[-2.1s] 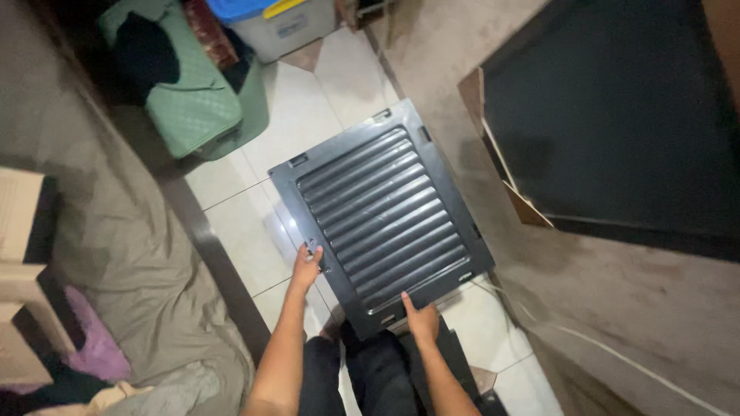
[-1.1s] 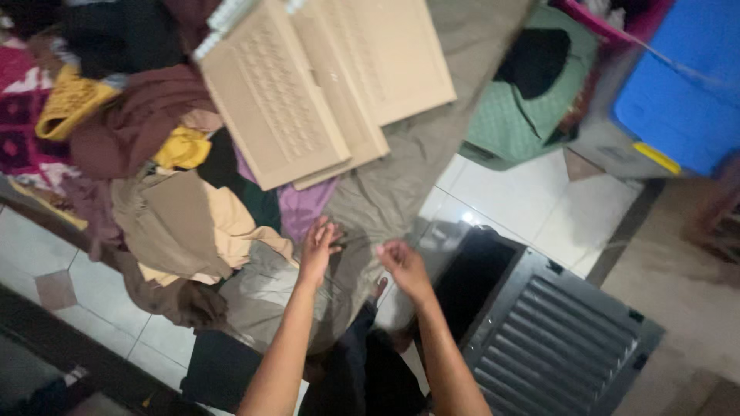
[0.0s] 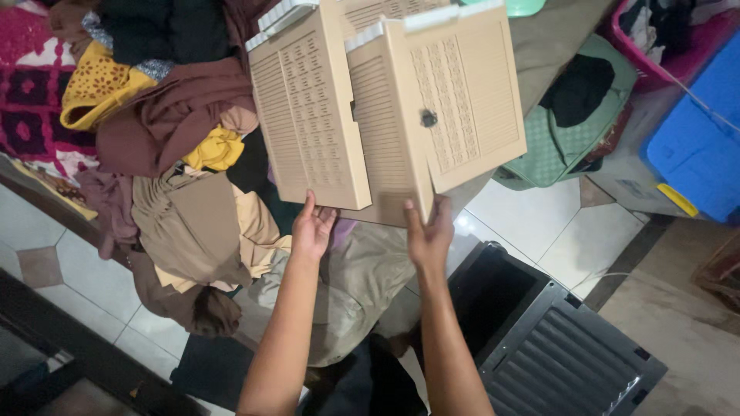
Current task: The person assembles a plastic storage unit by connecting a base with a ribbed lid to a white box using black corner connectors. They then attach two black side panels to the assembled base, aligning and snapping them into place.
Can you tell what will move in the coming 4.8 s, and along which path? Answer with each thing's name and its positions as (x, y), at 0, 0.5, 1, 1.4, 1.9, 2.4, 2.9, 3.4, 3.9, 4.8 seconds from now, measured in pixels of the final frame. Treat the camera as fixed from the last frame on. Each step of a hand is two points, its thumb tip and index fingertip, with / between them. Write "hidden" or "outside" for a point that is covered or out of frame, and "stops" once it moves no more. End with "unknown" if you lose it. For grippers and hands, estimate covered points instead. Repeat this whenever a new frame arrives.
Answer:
dark grey ribbed plastic lid panel: (567, 361) (567, 361) (567, 361) (567, 361) (567, 361) (567, 361) (567, 361) (567, 361) outside (629, 414)
beige door panel with white handle and latch: (382, 133) (392, 151) (376, 151) (377, 156) (382, 165) (410, 235) (451, 319) (457, 393) (428, 413) (434, 311)
beige door panel with white handle and keys: (460, 98) (516, 133) (519, 137) (500, 73) (169, 20) (176, 18) (176, 18) (176, 18) hidden hidden
beige patterned door panel with white handle: (306, 110) (300, 107) (326, 118) (326, 118) (326, 118) (331, 154) (307, 111) (307, 125) stops
left hand: (309, 195)/(318, 192) (286, 189)/(275, 189) (490, 159)/(470, 125) (458, 105)/(430, 86) (199, 98)/(161, 85) (298, 221)/(314, 211) (324, 204)/(336, 200) (448, 360)/(452, 344) (413, 373)/(421, 366) (426, 303)/(433, 278)
right hand: (407, 203)/(426, 198) (428, 203)/(439, 196) (413, 212)/(438, 180) (407, 218)/(424, 206) (394, 204)/(405, 198) (427, 299)/(435, 282) (462, 403)/(463, 387) outside outside outside

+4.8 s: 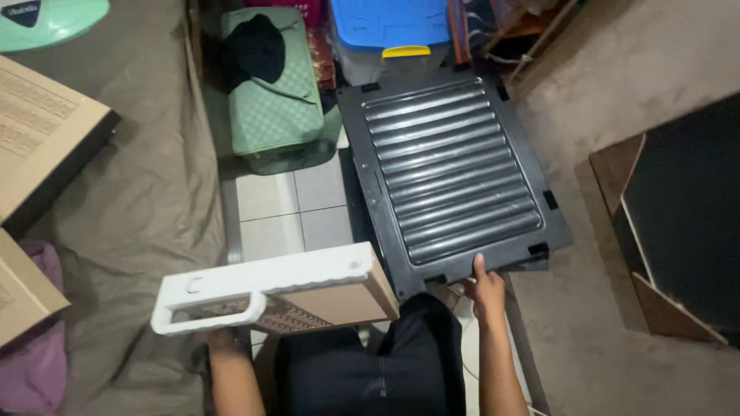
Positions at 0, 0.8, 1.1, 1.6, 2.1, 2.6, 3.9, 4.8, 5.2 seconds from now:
dark grey ribbed plastic lid panel: (449, 173) (446, 198) (444, 191) (461, 209) (464, 209) (473, 204) (478, 209) (460, 203) (466, 192)
beige door panel with white handle and latch: (283, 300) (330, 346) (343, 365) (349, 332) (353, 330) (340, 323) (358, 304) stops
left hand: (223, 293)/(218, 265) (254, 337)/(281, 311) (310, 371)/(313, 375) (357, 371)/(350, 340) (362, 353)/(354, 328) (349, 339)/(341, 318) (398, 255)/(405, 244) (394, 296)/(402, 281) (375, 272)/(365, 270)
right hand: (482, 256)/(471, 268) (461, 267)/(451, 256) (458, 275)/(452, 258) (456, 294)/(449, 279) (466, 287)/(446, 280) (474, 281)/(468, 270) (486, 290)/(484, 270) (473, 278)/(469, 265) (477, 269)/(472, 258)

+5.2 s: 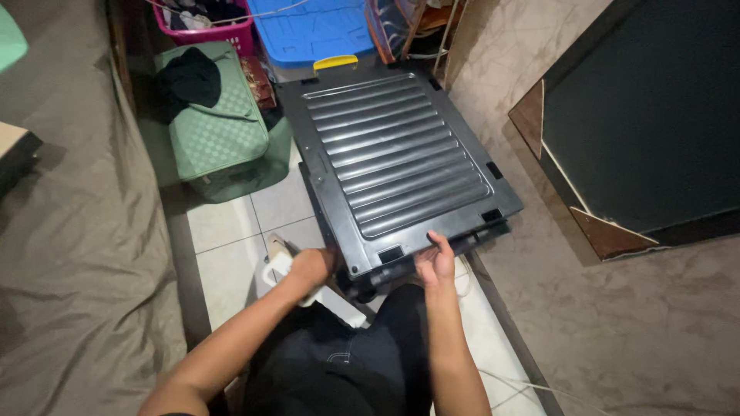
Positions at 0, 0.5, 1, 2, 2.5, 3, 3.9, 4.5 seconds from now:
beige door panel with white handle and latch: (303, 283) (268, 293) (271, 292) (282, 275) stops
left hand: (338, 267)/(327, 268) (267, 266)/(260, 278) (313, 283)/(300, 280) (345, 215)/(346, 209) (355, 226)/(353, 219) (366, 244)/(357, 239) (365, 249)/(362, 244) (365, 246)/(362, 245)
right hand: (432, 236)/(426, 227) (437, 228)/(429, 223) (438, 228)/(434, 221) (499, 212)/(509, 202) (535, 206)/(508, 199) (517, 199)/(514, 200) (507, 201)/(518, 199) (504, 200)/(518, 198)

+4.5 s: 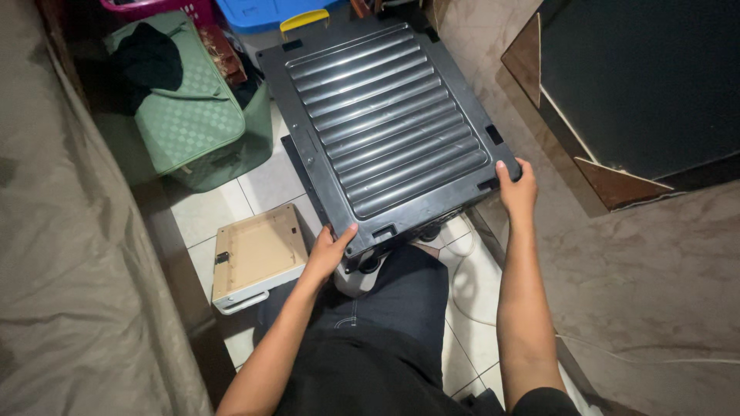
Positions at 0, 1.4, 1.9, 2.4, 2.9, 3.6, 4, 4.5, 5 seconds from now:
beige door panel with white handle and latch: (259, 257) (255, 296) (257, 315) (259, 304) (267, 272) (253, 245) (247, 226) (253, 234) (254, 239)
left hand: (355, 225)/(352, 223) (297, 287)/(276, 285) (310, 299)/(289, 296) (297, 258)/(271, 274) (296, 248)/(270, 261) (284, 227)/(259, 240) (284, 217)/(261, 229) (284, 216)/(268, 231) (285, 215)/(272, 227)
right hand: (500, 163)/(515, 159) (332, 299)/(339, 272) (325, 295)/(333, 264) (372, 280)/(368, 271) (342, 264)/(327, 262) (332, 255)/(330, 252) (329, 251)/(321, 252) (325, 249)/(319, 247) (325, 261)/(323, 257)

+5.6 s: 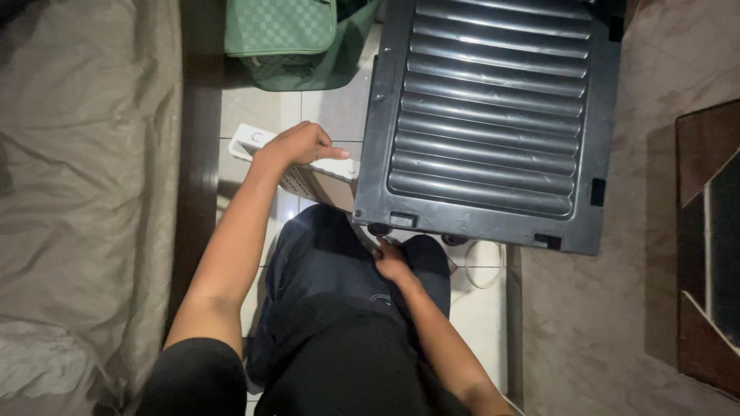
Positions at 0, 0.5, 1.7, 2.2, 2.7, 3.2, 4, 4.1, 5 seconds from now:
dark grey ribbed plastic lid panel: (491, 106) (491, 106) (491, 106) (491, 106) (491, 106) (495, 91) (484, 88) (485, 88) (479, 88)
beige door panel with white handle and latch: (303, 171) (306, 172) (298, 187) (298, 187) (292, 186) (291, 192) (292, 194) (292, 194) (291, 186)
left hand: (347, 157)/(322, 160) (352, 160)/(323, 164) (345, 169)/(313, 178) (344, 173)/(319, 179) (343, 180)/(316, 186) (344, 183)/(322, 184) (350, 184)/(332, 185) (350, 184)/(331, 186) (350, 170)/(326, 189)
right hand: (374, 248)/(376, 233) (379, 258)/(378, 251) (363, 207)/(358, 206) (363, 206)/(358, 203) (362, 220)/(356, 211) (381, 206)/(363, 203) (367, 200)/(378, 198) (369, 202)/(379, 200) (371, 210)/(370, 212)

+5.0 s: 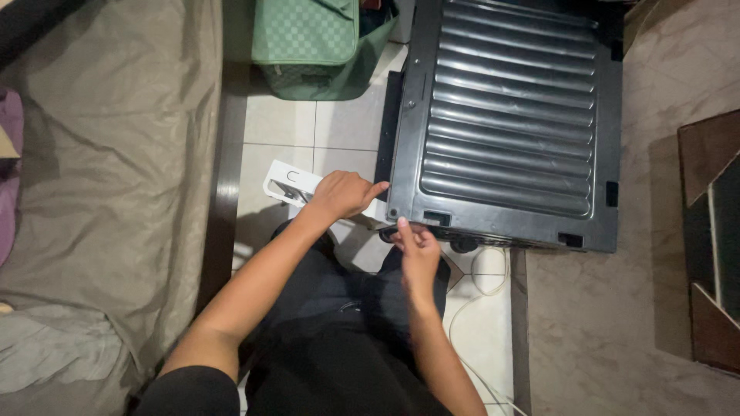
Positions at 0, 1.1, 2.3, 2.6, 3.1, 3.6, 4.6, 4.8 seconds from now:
dark grey ribbed plastic lid panel: (511, 111) (510, 122) (513, 131) stops
beige door panel with white handle and latch: (327, 199) (327, 197) (358, 178) (360, 165) (377, 165) (390, 186) (305, 222) (305, 222)
left hand: (386, 185)/(359, 203) (395, 206)/(359, 203) (352, 143)/(338, 133) (352, 139)/(333, 115) (370, 129)/(365, 111) (398, 136)/(399, 127) outside outside
right hand: (403, 223)/(401, 225) (414, 229)/(426, 196) (447, 215)/(452, 196) (451, 215)/(452, 198) (461, 222)/(467, 205) (462, 237)/(469, 215) (165, 222)/(162, 202) (47, 182)/(48, 160)

